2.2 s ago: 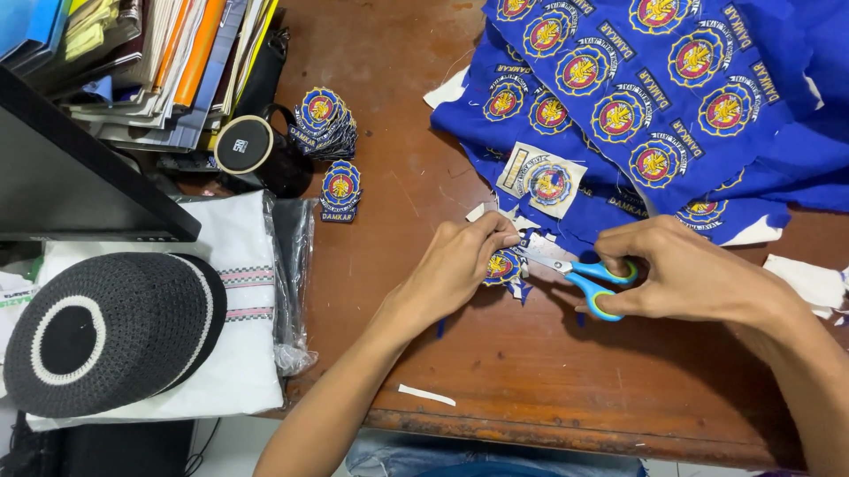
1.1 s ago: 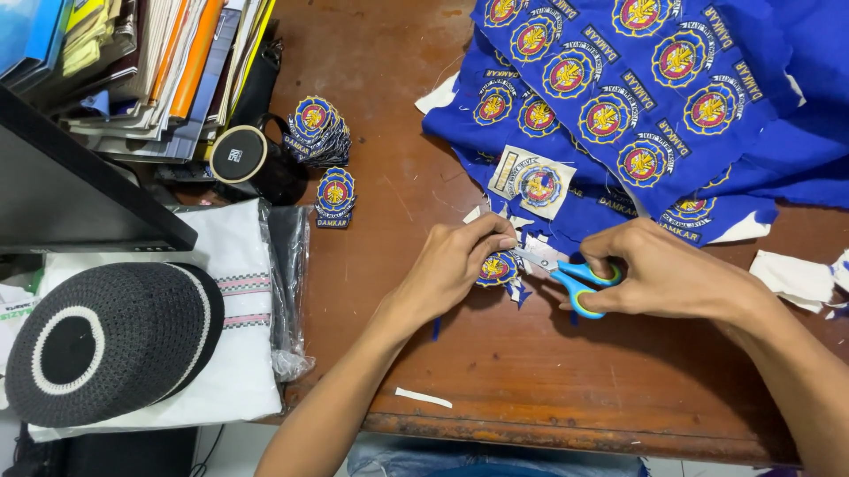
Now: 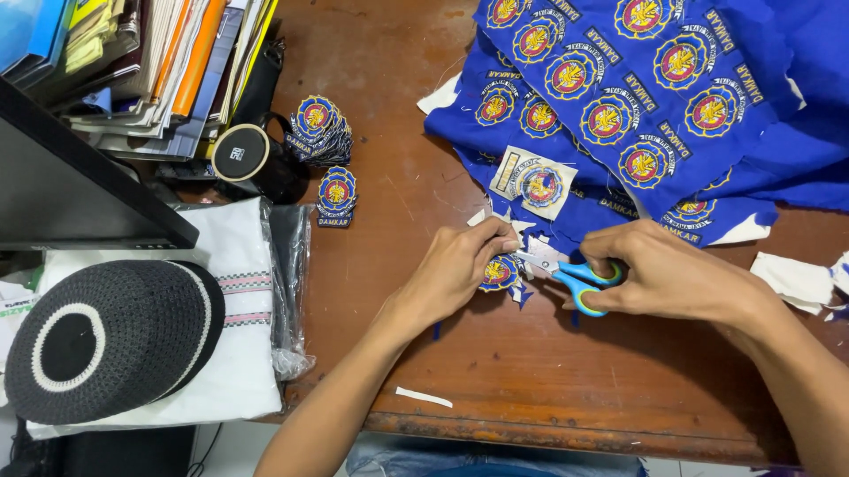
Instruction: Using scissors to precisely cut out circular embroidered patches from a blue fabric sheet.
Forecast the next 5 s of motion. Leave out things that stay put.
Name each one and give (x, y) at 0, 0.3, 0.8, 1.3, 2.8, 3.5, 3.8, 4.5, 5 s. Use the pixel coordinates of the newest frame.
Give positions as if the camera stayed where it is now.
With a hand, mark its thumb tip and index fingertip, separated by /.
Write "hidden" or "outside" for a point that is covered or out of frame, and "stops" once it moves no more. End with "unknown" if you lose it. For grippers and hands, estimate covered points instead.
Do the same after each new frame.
blue-handled scissors: (560, 272) (560, 273) (574, 206) (561, 214) (580, 207) (556, 255) (553, 255) (551, 256) (569, 225)
embroidered DAMKAR patch: (497, 270) (499, 272) (502, 263) (521, 275) (514, 262) (479, 241) (480, 244) (478, 243) (486, 228)
left hand: (506, 238)/(509, 248) (505, 237)/(514, 251) (503, 227)/(513, 228) (531, 234)/(541, 238) (536, 251)/(528, 234) (502, 224)/(494, 213) (509, 228)/(502, 221) (503, 223)/(494, 222) (482, 208)/(494, 204)
right hand: (589, 302)/(622, 277) (588, 299)/(621, 280) (563, 234)/(605, 251) (547, 247)/(579, 252) (563, 240)/(593, 254) (554, 300)/(582, 294) (552, 306)/(581, 302) (546, 307)/(579, 305) (564, 262)/(591, 260)

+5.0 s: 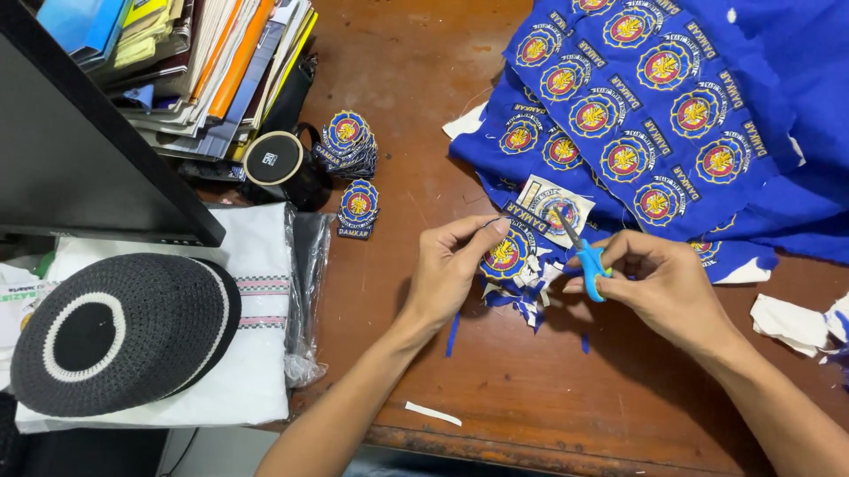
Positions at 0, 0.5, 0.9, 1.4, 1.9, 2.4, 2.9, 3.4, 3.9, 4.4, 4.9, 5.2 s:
blue-handled scissors: (584, 250) (606, 243) (620, 231) (602, 231) (574, 267) (564, 280) stops
left hand: (505, 227)/(515, 224) (493, 226)/(515, 216) (523, 249)/(532, 222) (523, 250)/(518, 223) (522, 237)/(518, 249) (535, 248)/(526, 250) (530, 248)/(521, 252) (536, 246)/(525, 245) (525, 240)/(518, 245) stops
right hand: (577, 286)/(603, 285) (602, 269)/(630, 263) (617, 255)/(636, 243) (589, 267)/(596, 257) (573, 309)/(589, 302) (556, 320)/(569, 315) (546, 321)/(574, 320) stops

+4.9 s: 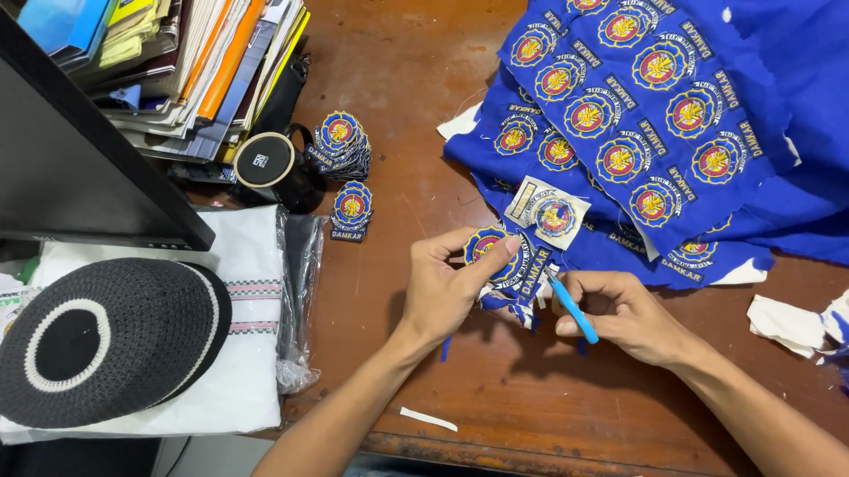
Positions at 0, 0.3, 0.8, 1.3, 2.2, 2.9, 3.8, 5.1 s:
left hand: (525, 245)/(518, 249) (522, 247)/(516, 249) (523, 247)/(517, 250) (542, 261)/(534, 269) (519, 246)/(515, 251) (520, 244)/(514, 246) (515, 239)/(510, 249) (510, 246)/(506, 253)
right hand: (548, 325)/(576, 326) (550, 325)/(575, 327) (550, 324)/(578, 326) (551, 327)/(576, 325) (553, 328)/(584, 324) (550, 305)/(589, 306) stops

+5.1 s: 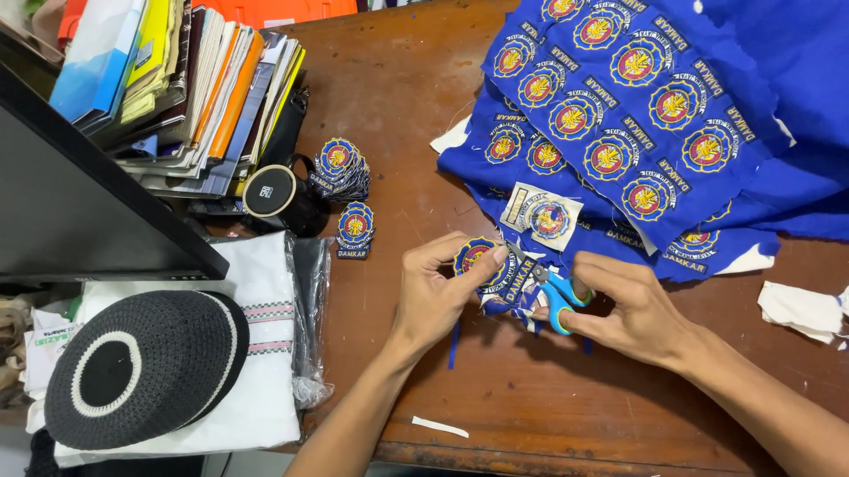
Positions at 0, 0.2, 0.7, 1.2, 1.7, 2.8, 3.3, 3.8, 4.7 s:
blue-handled scissors: (549, 284) (548, 284) (550, 284) (558, 275) (559, 270) (559, 291) (559, 291) (567, 278) (575, 305)
embroidered DAMKAR patch: (488, 266) (489, 266) (488, 269) (487, 267) (481, 262) (488, 267) (486, 266) (489, 247) (515, 253)
left hand: (502, 256)/(499, 263) (502, 255)/(499, 262) (505, 255)/(502, 264) (505, 255)/(502, 264) (500, 257)/(492, 257) (507, 259)/(485, 286) (503, 260)/(476, 290) (492, 269)/(496, 268) (505, 277)/(496, 281)
right hand: (553, 307)/(589, 307) (556, 307)/(589, 309) (556, 310)/(586, 311) (558, 302)/(588, 304) (565, 293)/(579, 292) (563, 335)/(597, 328) (562, 332)/(604, 326) (572, 320)/(589, 313) (598, 353)/(623, 331)

